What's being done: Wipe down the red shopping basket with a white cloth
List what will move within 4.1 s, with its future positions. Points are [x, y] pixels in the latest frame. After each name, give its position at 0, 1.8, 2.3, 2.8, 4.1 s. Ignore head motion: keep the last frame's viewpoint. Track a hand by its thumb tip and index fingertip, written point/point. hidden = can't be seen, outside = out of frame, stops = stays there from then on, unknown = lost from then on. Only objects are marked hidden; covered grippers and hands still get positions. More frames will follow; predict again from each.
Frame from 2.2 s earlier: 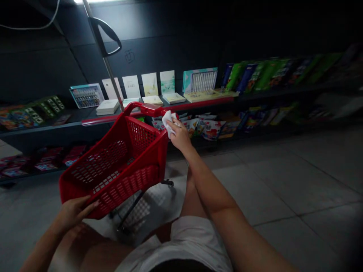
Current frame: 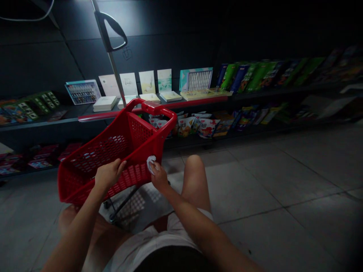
red wheeled shopping basket: [113, 156] [136, 156] [150, 155] [141, 149] [116, 156]
white cloth: [151, 163] hidden [119, 188] hidden [174, 121]
left hand: [125, 163]/[119, 168] [114, 171]/[112, 180] [121, 176]/[113, 184] [126, 166]/[116, 179] [123, 164]/[121, 163]

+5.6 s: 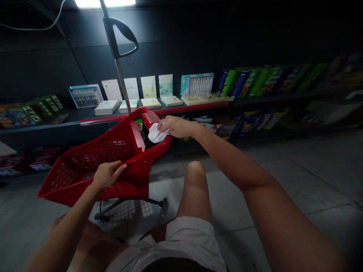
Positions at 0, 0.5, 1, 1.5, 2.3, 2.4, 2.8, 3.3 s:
red wheeled shopping basket: [101, 164] [88, 165] [85, 166] [86, 168] [100, 162] [101, 162] [108, 162] [116, 156]
white cloth: [157, 133] [147, 147] [141, 124] [142, 134] [133, 167] [140, 157] [162, 123] [154, 134]
left hand: [125, 166]/[118, 174] [116, 166]/[118, 162] [156, 163]/[145, 165] [144, 180]/[134, 186] [126, 209]/[120, 200] [123, 212]/[115, 202] [109, 210]/[109, 206] [125, 185]/[116, 156]
right hand: [168, 130]/[159, 136] [161, 145]/[145, 151] [151, 125]/[140, 127] [157, 139]/[140, 135] [139, 183]/[130, 175] [147, 170]/[137, 161] [167, 130]/[160, 120] [163, 145]/[151, 134]

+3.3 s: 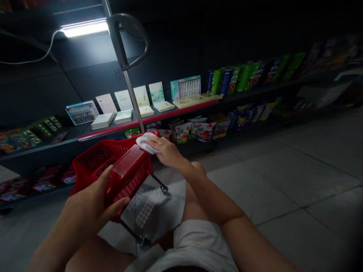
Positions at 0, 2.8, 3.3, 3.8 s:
red wheeled shopping basket: [111, 168] [102, 179] [105, 177] [113, 173]
white cloth: [146, 142] [133, 172] [150, 170] [150, 184]
left hand: [121, 195]/[111, 168] [128, 213]/[115, 214] [124, 213]/[115, 212] [122, 211]/[115, 210]
right hand: [157, 151]/[144, 142] [133, 171]/[131, 169] [151, 185]/[147, 170] [148, 201]/[147, 182]

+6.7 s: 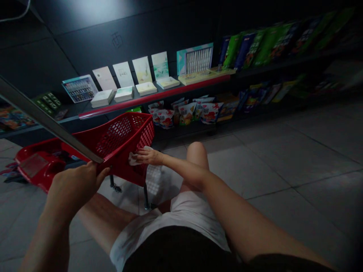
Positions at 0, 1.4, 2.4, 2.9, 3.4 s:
white cloth: [135, 158] [144, 135] [144, 138] [145, 139] [153, 149]
left hand: [107, 170]/[93, 173] [104, 174]/[93, 176] [130, 147]/[121, 151] [125, 148]/[120, 152] [125, 148]/[119, 152]
right hand: [143, 161]/[137, 164] [144, 149]/[138, 139] unknown

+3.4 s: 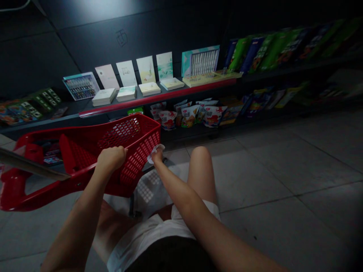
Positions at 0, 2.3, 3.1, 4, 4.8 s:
red wheeled shopping basket: [100, 152] [96, 161] [98, 159] [98, 153] [93, 153]
white cloth: [155, 152] hidden [160, 133] [173, 149] [165, 158]
left hand: [127, 151]/[121, 155] [122, 161]/[116, 164] [126, 164]/[118, 168] [141, 160]/[136, 159] [155, 160]/[144, 163]

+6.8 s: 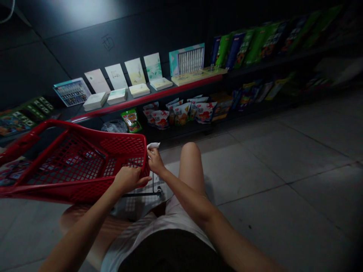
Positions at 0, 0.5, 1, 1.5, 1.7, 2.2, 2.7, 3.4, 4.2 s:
white cloth: [153, 147] [152, 151] [152, 155] [147, 168] [149, 161] [144, 172] [137, 188] [144, 160] [148, 165]
left hand: [150, 177]/[138, 176] [152, 184]/[140, 180] [142, 179]/[132, 182] [132, 173]/[128, 176] [134, 171]/[131, 173] [135, 168]/[132, 170] [135, 167]/[132, 168] stops

